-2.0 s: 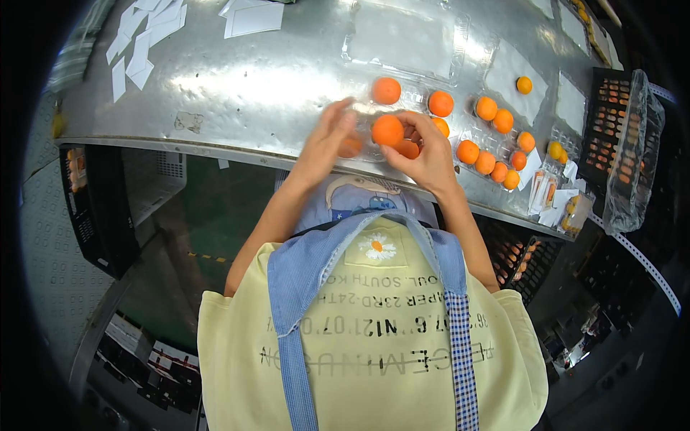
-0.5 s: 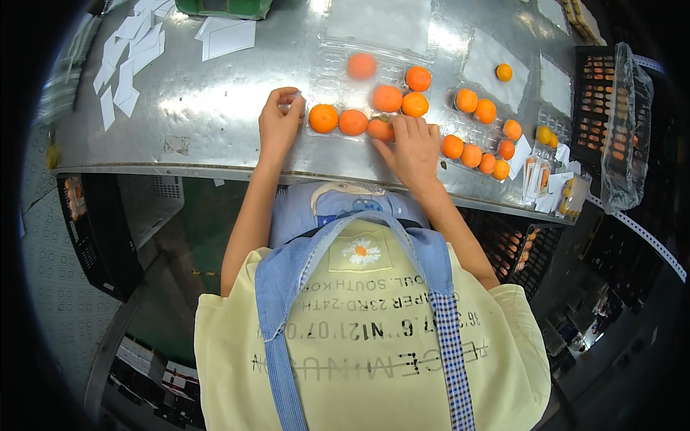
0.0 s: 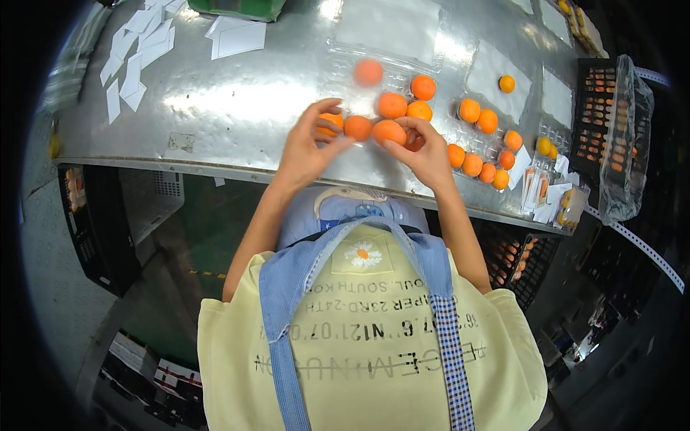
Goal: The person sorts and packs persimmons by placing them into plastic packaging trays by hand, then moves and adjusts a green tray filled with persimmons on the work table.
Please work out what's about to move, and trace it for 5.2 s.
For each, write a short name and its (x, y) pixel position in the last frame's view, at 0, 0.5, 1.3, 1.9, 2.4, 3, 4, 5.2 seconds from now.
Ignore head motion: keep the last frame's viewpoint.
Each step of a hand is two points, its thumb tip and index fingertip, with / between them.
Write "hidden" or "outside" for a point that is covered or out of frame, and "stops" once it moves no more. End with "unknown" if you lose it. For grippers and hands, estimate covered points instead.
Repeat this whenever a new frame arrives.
orange persimmon: (388, 134) (382, 137) (354, 130) (368, 155) (372, 163) (363, 125) (362, 122) (383, 155)
left hand: (348, 141)/(339, 102) (381, 161)/(382, 113) (327, 109)/(369, 125) (343, 119)/(379, 141) (364, 129)/(382, 155) (346, 114)/(365, 105) (353, 120)/(367, 104) (346, 134)/(362, 143)
right hand: (390, 146)/(395, 125) (381, 160)/(392, 119) (391, 145)/(390, 118) (373, 182)/(368, 131) (374, 170)/(369, 139) (392, 125)/(384, 108) (367, 122)/(362, 107) (386, 169)/(392, 137)

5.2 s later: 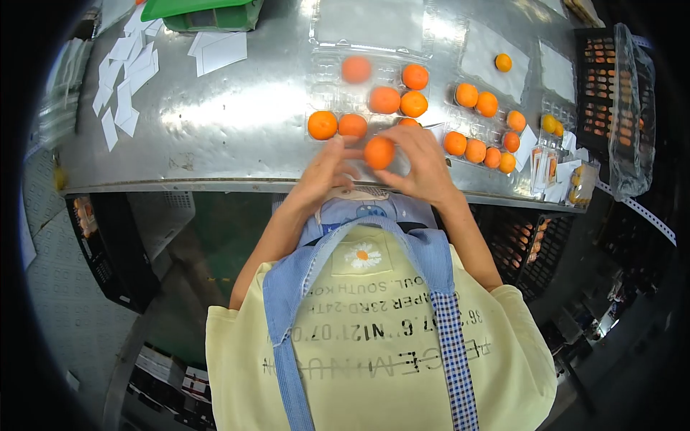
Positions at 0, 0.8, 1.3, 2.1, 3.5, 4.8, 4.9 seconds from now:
orange persimmon: (379, 152) (381, 130) stops
red-orange persimmon: (409, 125) (409, 125) (409, 125) (409, 125) (409, 125) (417, 132) (421, 136)
orange persimmon: (385, 100) (385, 100) (385, 100) (377, 114) (487, 99) hidden hidden
left hand: (337, 136)/(357, 142) (313, 143)/(317, 136) (311, 143)/(317, 136) (339, 132)/(350, 122) (364, 156)/(352, 115) (360, 154)/(356, 129) (380, 164)/(374, 125)
right hand: (382, 168)/(384, 135) (391, 134)/(382, 125) (391, 139)/(393, 120) (381, 133)/(380, 88) (512, 103)/(494, 99) (419, 136)/(424, 124) (429, 138)/(421, 127)

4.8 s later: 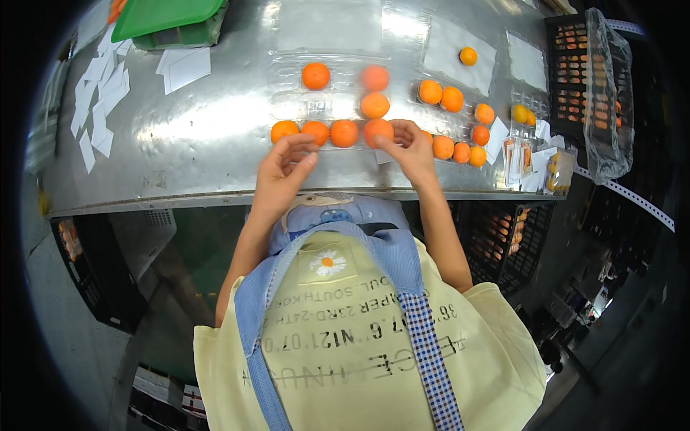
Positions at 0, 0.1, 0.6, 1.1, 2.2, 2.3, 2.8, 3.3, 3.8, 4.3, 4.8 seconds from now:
red-orange persimmon: (378, 134) (382, 137) (373, 149) hidden hidden hidden hidden hidden hidden hidden hidden
red-orange persimmon: (316, 75) (316, 75) (316, 75) (316, 75) (316, 75) (316, 75) (316, 75) (316, 75) (316, 75) (313, 77) (315, 106)
red-orange persimmon: (374, 79) (374, 79) (374, 79) (374, 79) (381, 83) (371, 97) (343, 125) (488, 100) hidden hidden hidden
left hand: (318, 161)/(314, 137) (337, 170)/(329, 132) (356, 182)/(345, 125) (317, 156)/(309, 125) (316, 137)/(320, 123) (323, 124)/(332, 113) (319, 117)/(334, 108) (307, 120)/(326, 120) (260, 128)/(265, 121) (257, 134)/(259, 127) (262, 137)/(263, 129)
right hand: (379, 138)/(386, 126) (387, 140)/(382, 128) (390, 144)/(380, 125) (549, 71)/(544, 59) (380, 96)/(383, 66) (370, 114)/(372, 75) (345, 129)/(346, 100) (494, 101)/(491, 87) (421, 51)/(423, 33) (313, 85)/(308, 65) (311, 118)/(306, 89)

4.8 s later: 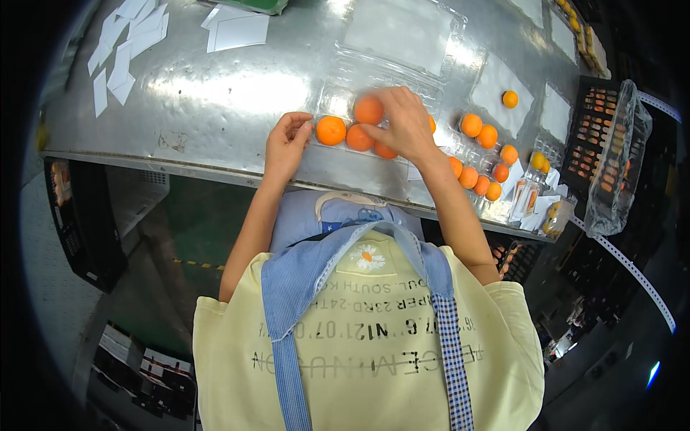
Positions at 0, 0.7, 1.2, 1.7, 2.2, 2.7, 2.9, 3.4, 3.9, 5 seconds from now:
yellow-orange persimmon: (430, 124) (423, 125) (423, 126) (433, 149) (414, 151) stops
light orange persimmon: (471, 125) (471, 125) (471, 125) (471, 125) (471, 125) (472, 124) (476, 123) (398, 116) stops
light orange persimmon: (487, 136) (487, 136) (487, 136) (487, 136) (487, 136) (487, 136) (487, 136) (487, 136) hidden (378, 80)
right hand: (368, 123)/(372, 95) (425, 129)/(431, 106) (423, 139)/(431, 114) (434, 167)/(439, 138) (423, 166)/(421, 143) (475, 137)/(484, 117) (473, 136)/(485, 118) (407, 129)/(412, 106) (465, 128)/(479, 107) (384, 91)/(387, 64)

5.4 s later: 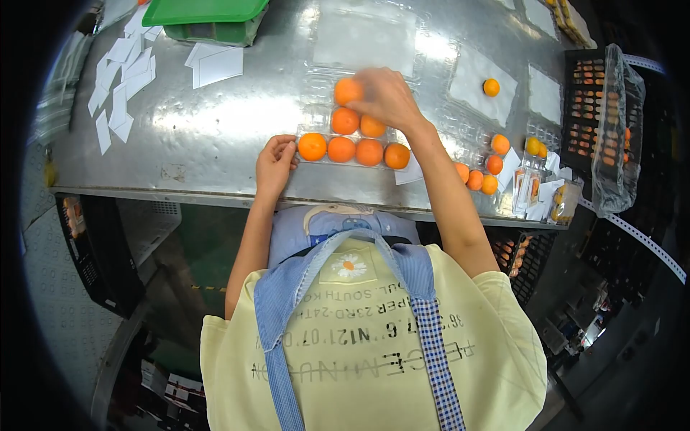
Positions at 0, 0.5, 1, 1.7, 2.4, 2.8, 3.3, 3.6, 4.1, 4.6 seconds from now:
light orange persimmon: (500, 144) (500, 144) (502, 139) (505, 131) (382, 93) (382, 96) (391, 99) (405, 105) (426, 185) (448, 214)
pale orange persimmon: (461, 172) (461, 172) (461, 172) (461, 172) (461, 172) (461, 172) (461, 172) (461, 172) (461, 174) (457, 187)
left hand: (293, 144)/(295, 139) (292, 144)/(294, 139) (293, 141)/(296, 138) (293, 141)/(296, 139) (293, 142)/(296, 139) (293, 141)/(297, 138) (376, 125)/(369, 98) (402, 111)/(415, 90) (437, 170)/(444, 170) (456, 177)/(465, 191)
right hand: (354, 103)/(359, 78) (352, 103)/(361, 77) (489, 121)/(503, 114) (508, 131)/(504, 124) (381, 104)/(388, 81) (379, 103)/(385, 85) (390, 106)/(401, 86) (410, 109)/(416, 88) (462, 185)/(471, 165) (470, 196)/(465, 175)

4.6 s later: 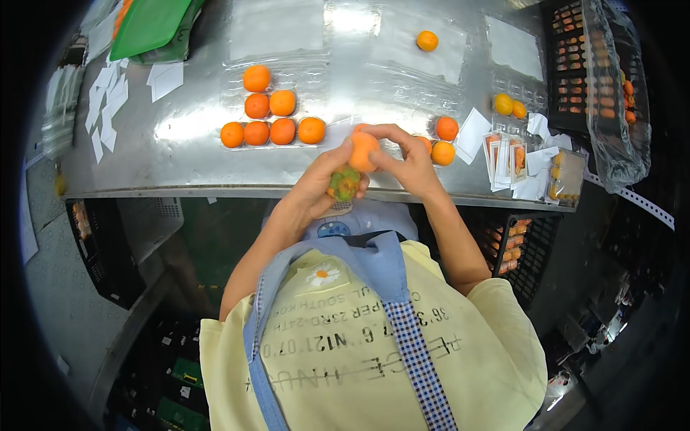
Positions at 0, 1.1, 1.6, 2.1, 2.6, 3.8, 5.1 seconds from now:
light orange persimmon: (344, 183) (242, 151) (236, 126) (218, 95) (230, 83) stops
pale orange persimmon: (363, 151) (281, 75) stops
small red-orange persimmon: (446, 128) (446, 128) (446, 128) (446, 128) (446, 128) (448, 128) (279, 130)
left hand: (342, 135)/(371, 154) (230, 155)/(242, 133) (226, 133)/(228, 113) (200, 124)/(207, 113) (202, 132)/(207, 124) (215, 124)/(217, 117) (232, 104)/(290, 101)
right hand: (367, 157)/(366, 134) (281, 83)/(279, 61) (237, 116)/(225, 92) (213, 105)/(212, 83) (222, 91)/(225, 73) (441, 128)/(462, 126) (299, 137)/(307, 109)

